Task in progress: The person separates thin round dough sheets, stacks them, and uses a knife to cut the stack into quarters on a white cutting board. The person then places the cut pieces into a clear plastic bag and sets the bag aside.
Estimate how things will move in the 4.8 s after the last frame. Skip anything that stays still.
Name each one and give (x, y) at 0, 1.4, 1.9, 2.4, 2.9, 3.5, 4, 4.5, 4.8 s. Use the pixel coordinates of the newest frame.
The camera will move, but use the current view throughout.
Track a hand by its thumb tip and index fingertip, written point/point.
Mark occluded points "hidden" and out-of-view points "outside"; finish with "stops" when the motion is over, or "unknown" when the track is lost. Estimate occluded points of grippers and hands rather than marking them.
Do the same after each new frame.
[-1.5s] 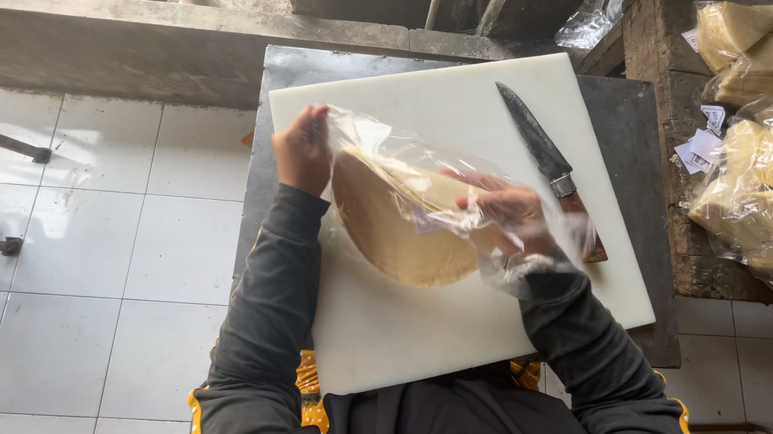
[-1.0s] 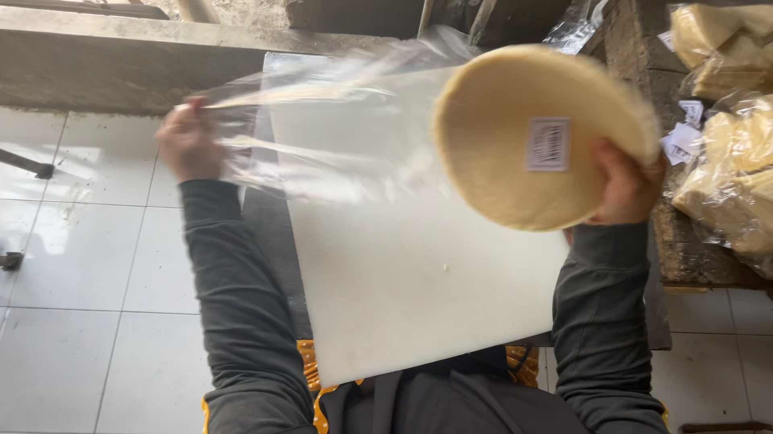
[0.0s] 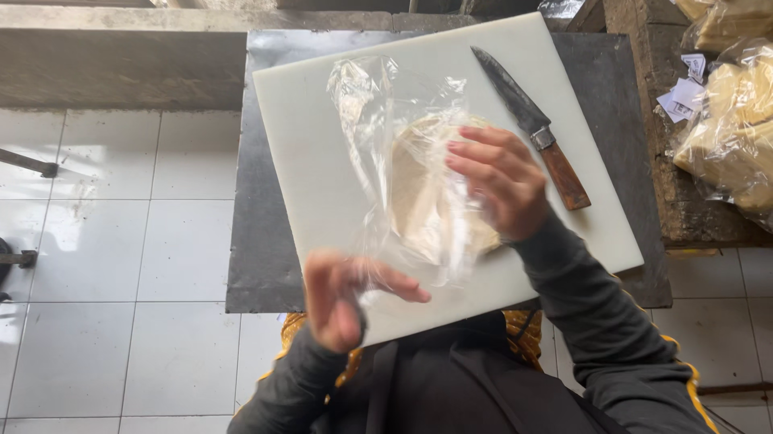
clear plastic wrapper bag: (405, 175) (425, 252) (546, 235) outside hidden hidden hidden hidden hidden
thick stack of round dough sheets: (444, 190) (456, 175) (456, 175) (456, 175) (456, 175) (452, 186) (420, 169) stops
left hand: (352, 293)/(344, 248) (396, 264)/(387, 268) (382, 236)/(401, 238) (361, 229)/(333, 189) (400, 172)/(353, 163) (411, 163)/(414, 163) (446, 204)/(403, 122) (439, 224)/(414, 144) (427, 185)/(388, 125)
right hand: (457, 174)/(450, 163) (456, 299)/(477, 211) (584, 240)/(555, 197) outside outside (422, 215)/(447, 157) (431, 194)/(443, 131) (438, 192)/(444, 143) (435, 196)/(442, 146)

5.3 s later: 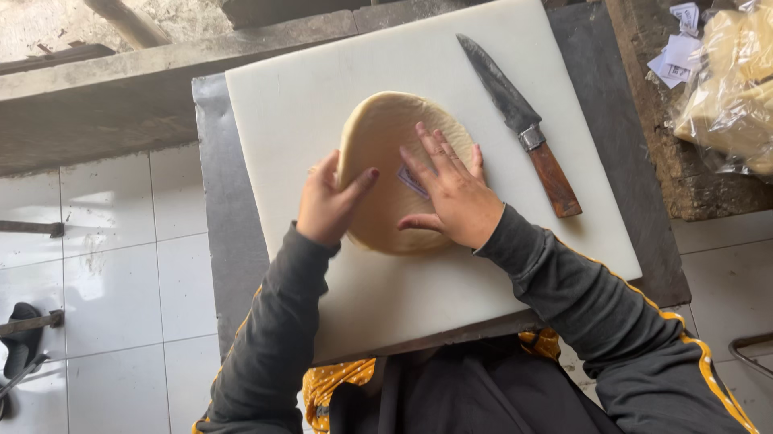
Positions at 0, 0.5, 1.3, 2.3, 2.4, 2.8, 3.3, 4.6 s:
thick stack of round dough sheets: (407, 174) (406, 184) (405, 176) (411, 166) (420, 172) (426, 177) (405, 186) (302, 127)
small white paper label: (413, 181) (429, 163) (665, 77) stops
thin bunch of dough sheets: hidden hidden hidden hidden hidden hidden (470, 151) (363, 161)
left hand: (375, 173)/(370, 162) (374, 186)/(373, 158) (344, 166)/(329, 152) (342, 170)/(347, 172) (366, 186)/(369, 186) (395, 207)/(383, 179) (363, 176)/(360, 166) (337, 174)/(351, 175)
right hand: (401, 230)/(404, 152) (427, 169)/(433, 163) (542, 179)/(565, 130) (419, 184)/(415, 168) (391, 199)/(394, 184) (415, 199)/(420, 197) (518, 137)/(500, 125) (428, 173)/(416, 142)

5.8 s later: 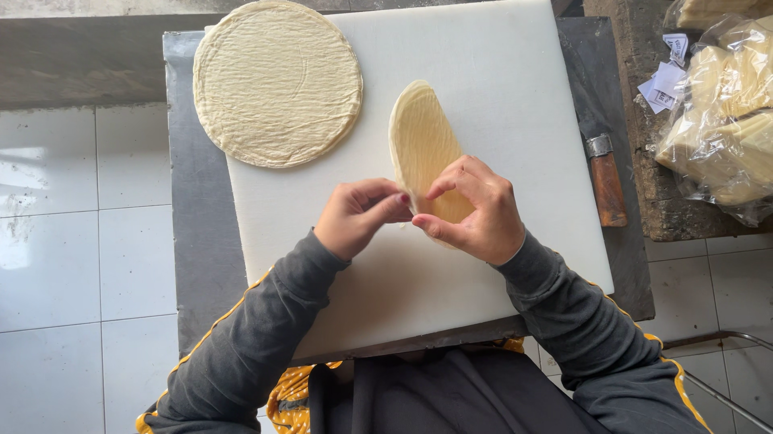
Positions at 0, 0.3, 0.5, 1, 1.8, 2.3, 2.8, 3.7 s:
thin bunch of dough sheets: (428, 157) (428, 163) (426, 161) (423, 163) (437, 137) (431, 247) (437, 234) (409, 185)
left hand: (402, 199)/(411, 200) (411, 215)/(409, 214) (411, 218)/(415, 212) (407, 219)/(404, 221) (381, 210)/(377, 186) (402, 232)/(418, 226) (402, 244)/(410, 243) (400, 228)/(395, 212)
right hand: (417, 218)/(435, 194) (427, 204)/(434, 200) (420, 216)/(432, 203) (426, 207)/(434, 205) (449, 181)/(455, 171) (475, 256)/(461, 189) (437, 255)/(437, 223) (413, 234)/(418, 199)

